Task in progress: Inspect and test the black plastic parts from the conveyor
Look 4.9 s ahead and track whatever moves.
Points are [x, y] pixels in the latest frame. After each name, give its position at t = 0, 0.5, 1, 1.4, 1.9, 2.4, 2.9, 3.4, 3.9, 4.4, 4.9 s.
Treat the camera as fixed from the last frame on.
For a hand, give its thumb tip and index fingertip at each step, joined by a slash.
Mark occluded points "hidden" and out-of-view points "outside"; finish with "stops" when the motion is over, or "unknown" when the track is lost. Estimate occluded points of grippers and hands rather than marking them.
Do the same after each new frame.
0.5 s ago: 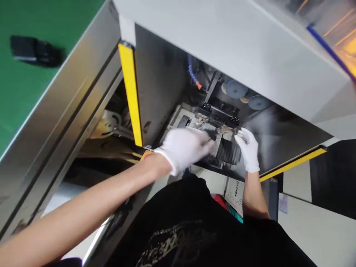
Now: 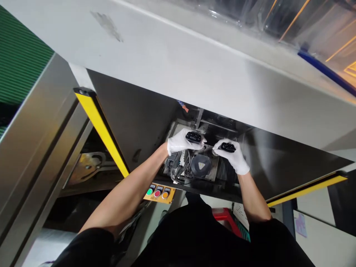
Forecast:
black plastic part: [194, 137] [195, 137] [194, 133] [154, 170] outside outside outside outside hidden hidden hidden
black plastic part: [228, 148] [229, 147] [229, 146] [243, 143] outside outside outside stops
black plastic part: hidden hidden hidden hidden outside outside outside outside [164, 154] [194, 135] hidden
black plastic part: hidden hidden hidden hidden outside outside outside outside [251, 163] [230, 146] hidden
left hand: [204, 150]/[205, 142] [204, 149]/[202, 143] [205, 143]/[201, 139] [175, 174]/[177, 168] outside outside outside outside [189, 150]/[181, 149] [211, 140]/[202, 138] [215, 136]/[202, 139]
right hand: [215, 151]/[217, 149] [215, 150]/[218, 148] [215, 149]/[217, 148] [220, 150]/[222, 147] outside outside outside outside [235, 153]/[238, 156] [218, 143]/[221, 145] [216, 130]/[220, 140]

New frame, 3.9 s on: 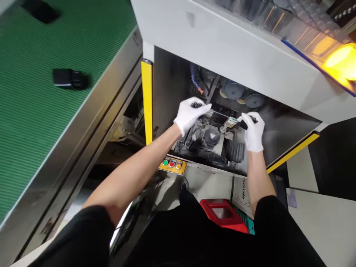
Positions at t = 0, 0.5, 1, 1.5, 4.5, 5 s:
black plastic part: [196, 105] [211, 104] hidden hidden hidden hidden
black plastic part: [253, 119] [236, 116] hidden hidden hidden hidden
left hand: [212, 106]/[204, 107] [222, 108]/[215, 109] [224, 109]/[215, 111] [220, 109]/[214, 109] outside unknown
right hand: [241, 113]/[243, 117] [226, 113]/[229, 116] [225, 104]/[227, 112] [221, 109]/[224, 116] outside outside

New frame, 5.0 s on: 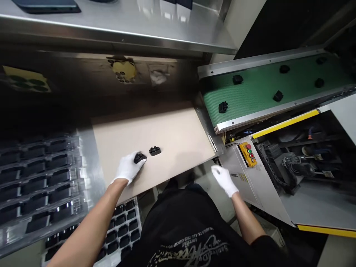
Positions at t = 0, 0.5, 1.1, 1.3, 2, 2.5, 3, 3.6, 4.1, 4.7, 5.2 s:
black plastic part: [223, 107] [236, 115] [254, 127] [261, 131] [233, 120] [181, 133] [187, 134] [189, 137] [188, 136] [191, 139] [186, 141]
black plastic part: [238, 79] [238, 79] [238, 79] [236, 83] [220, 117] [152, 131] [160, 127] [171, 134] [177, 134] [167, 138] [161, 139]
right hand: [212, 166]/[211, 167] [220, 106]/[226, 103] [235, 103]/[231, 101] [260, 128]/[254, 124] [231, 125]/[234, 112] [176, 140]/[184, 122] [181, 141]/[191, 123] [187, 140]/[186, 124] [186, 142]/[186, 127] [183, 146]/[190, 125] [180, 146]/[187, 126]

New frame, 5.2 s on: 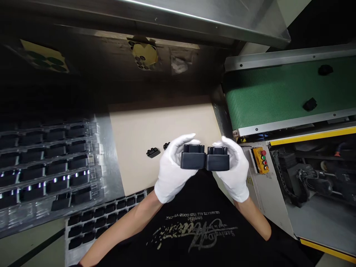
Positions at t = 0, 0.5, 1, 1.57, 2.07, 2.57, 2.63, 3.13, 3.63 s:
black plastic part: [217, 159] [210, 163] [208, 152] [208, 158] [210, 162] [208, 156] [208, 156] [213, 149] [209, 148]
black plastic part: [193, 156] [198, 161] [191, 154] [189, 163] [190, 165] [193, 159] [194, 158] [202, 146] [202, 147]
left hand: [207, 163]/[193, 137] [201, 161]/[199, 140] [193, 156]/[195, 153] [202, 171]/[199, 158] [202, 173]/[200, 160] [204, 165]/[202, 153] [203, 162]/[204, 153] [205, 150]/[205, 142] [206, 151]/[207, 145]
right hand: [208, 161]/[219, 140] [208, 163]/[208, 140] [208, 154]/[202, 150] [205, 154]/[200, 153] [215, 156]/[201, 152] unknown

